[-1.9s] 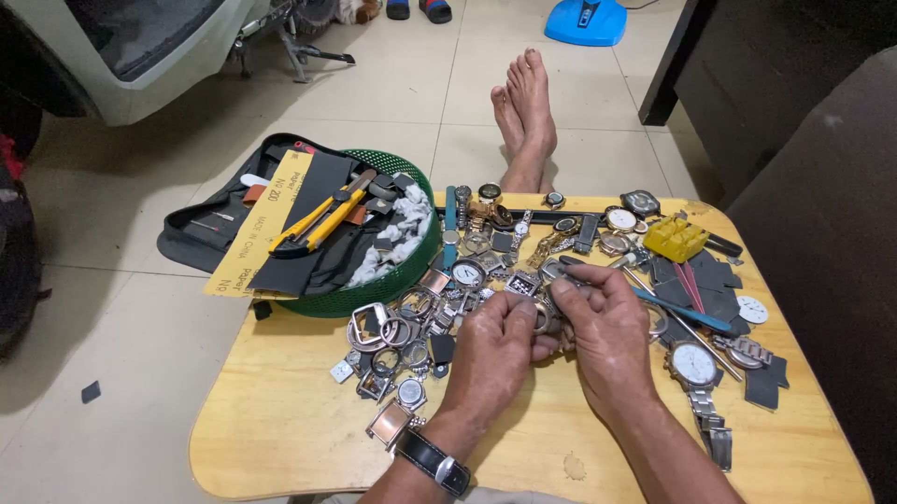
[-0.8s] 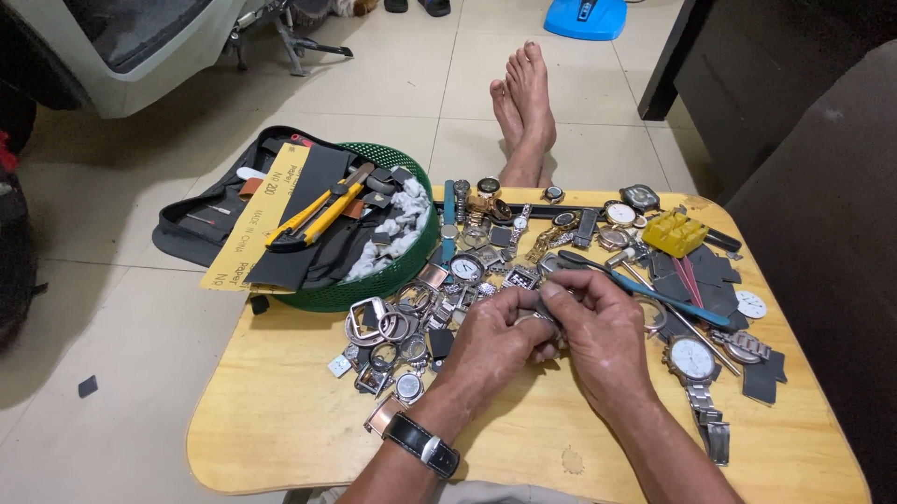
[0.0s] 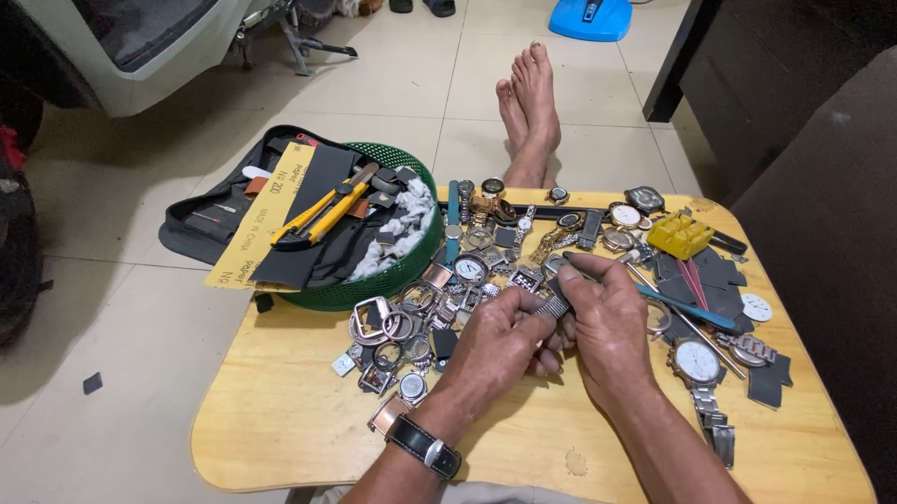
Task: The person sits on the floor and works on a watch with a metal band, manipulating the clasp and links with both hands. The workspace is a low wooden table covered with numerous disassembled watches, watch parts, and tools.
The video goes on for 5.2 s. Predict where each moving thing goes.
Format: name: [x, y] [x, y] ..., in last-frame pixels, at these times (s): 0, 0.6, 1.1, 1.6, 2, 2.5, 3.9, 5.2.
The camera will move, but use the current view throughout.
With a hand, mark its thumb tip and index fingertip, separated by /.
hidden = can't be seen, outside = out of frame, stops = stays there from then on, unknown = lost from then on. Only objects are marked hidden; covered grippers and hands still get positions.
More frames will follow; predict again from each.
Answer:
silver metal-band watch: [551, 309] [534, 318] [527, 308] [534, 310] [530, 306] [533, 308] [536, 310] [539, 320]
small gray sandpaper piece: [558, 287] [532, 294] [535, 292] [538, 289] hidden hidden [546, 292] hidden
left hand: [547, 322]/[551, 319] [525, 305]/[544, 306] [536, 318]/[548, 295] [541, 324]/[536, 269] [533, 321]/[517, 257] [537, 317]/[518, 263] [529, 328]/[524, 258] [527, 335]/[530, 272]
right hand: [565, 273]/[573, 259] [531, 296]/[551, 258] [532, 299]/[542, 268] [539, 294]/[546, 268] [534, 298]/[545, 263] [541, 291]/[553, 263] [549, 290]/[556, 262] [556, 282]/[566, 265]

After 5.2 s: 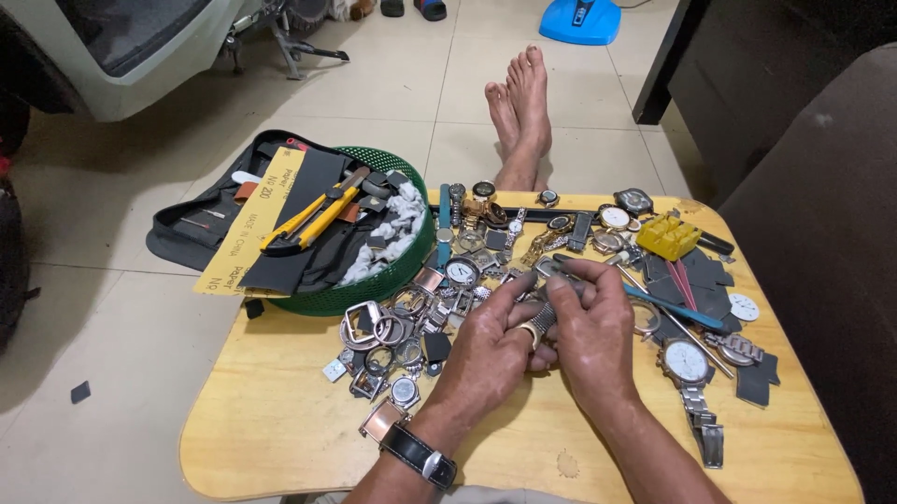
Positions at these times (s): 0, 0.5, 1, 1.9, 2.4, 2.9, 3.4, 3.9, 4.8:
left hand: [524, 339]/[528, 276] [522, 335]/[513, 265] [521, 331]/[531, 276] [543, 330]/[529, 275] [539, 324]/[533, 285] [538, 323]/[528, 280] [533, 328]/[544, 320] [535, 327]/[516, 268] [534, 324]/[517, 273]
right hand: [553, 286]/[564, 268] [538, 300]/[555, 265] [552, 280]/[561, 268] [541, 296]/[558, 264] [548, 286]/[548, 269] [542, 300]/[554, 266] [534, 295]/[550, 266] [529, 297]/[538, 267] [543, 295]/[550, 278]

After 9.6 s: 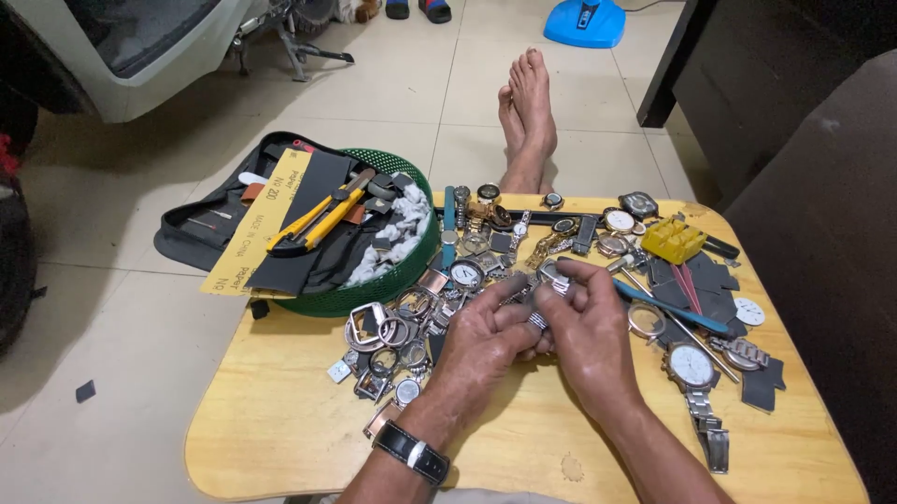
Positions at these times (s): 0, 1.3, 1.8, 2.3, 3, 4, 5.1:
right hand: [544, 298]/[555, 267] [558, 283]/[567, 265] [541, 303]/[561, 265] [557, 285]/[567, 271] [542, 299]/[557, 270] [536, 306]/[554, 265] [531, 309]/[553, 270]

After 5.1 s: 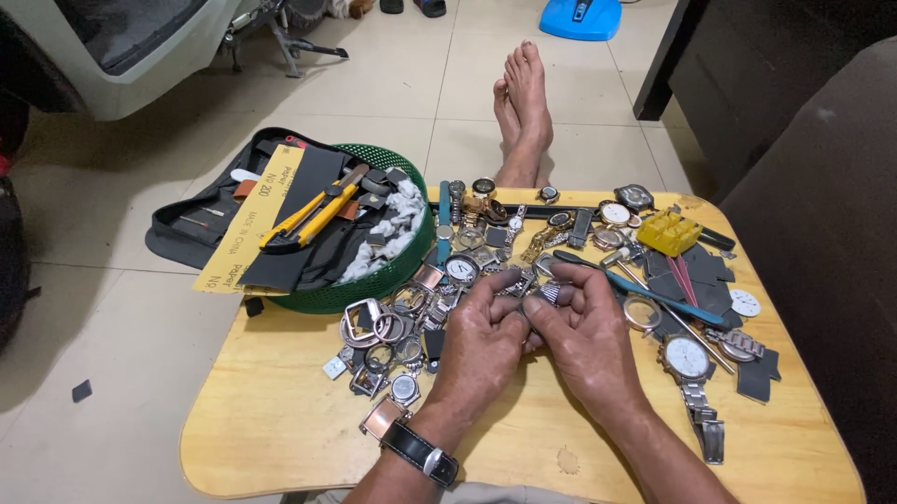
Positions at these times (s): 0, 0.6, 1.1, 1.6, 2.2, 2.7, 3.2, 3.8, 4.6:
left hand: [522, 322]/[518, 272] [527, 320]/[516, 272] [531, 329]/[510, 265] [545, 323]/[547, 327] [542, 329]/[548, 323] [540, 325]/[547, 316] [538, 319]/[547, 319] [540, 323]/[549, 327] [526, 315]/[539, 311]
right hand: [531, 308]/[552, 268] [541, 296]/[557, 268] [542, 304]/[548, 274] [550, 294]/[561, 280] [547, 298]/[558, 273] [543, 294]/[556, 268] [548, 290]/[555, 270] [551, 284]/[560, 276] [540, 301]/[543, 287]

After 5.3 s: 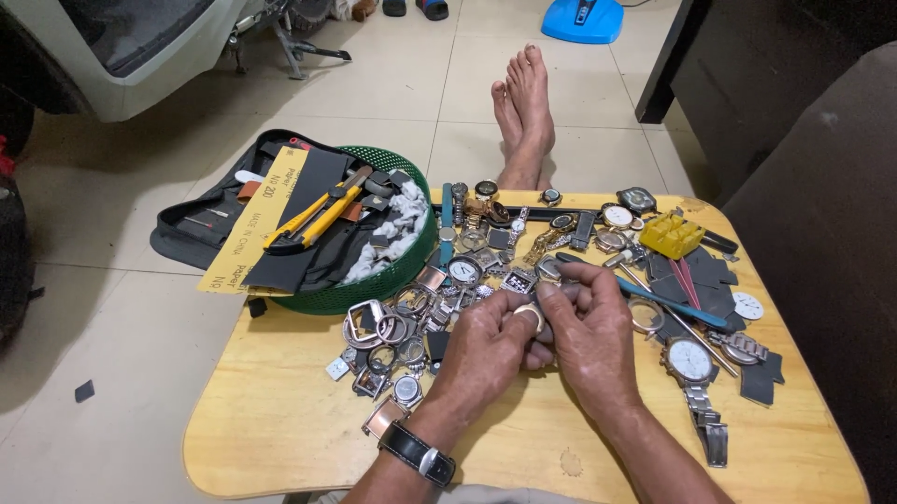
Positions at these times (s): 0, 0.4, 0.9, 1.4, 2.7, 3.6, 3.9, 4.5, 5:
left hand: [531, 318]/[541, 305] [535, 320]/[548, 325] [533, 316]/[544, 313] [545, 325]/[556, 321] [535, 319]/[546, 317] [538, 324]/[548, 327] [539, 324]/[551, 329] [533, 315]/[547, 311] [535, 320]/[547, 321]

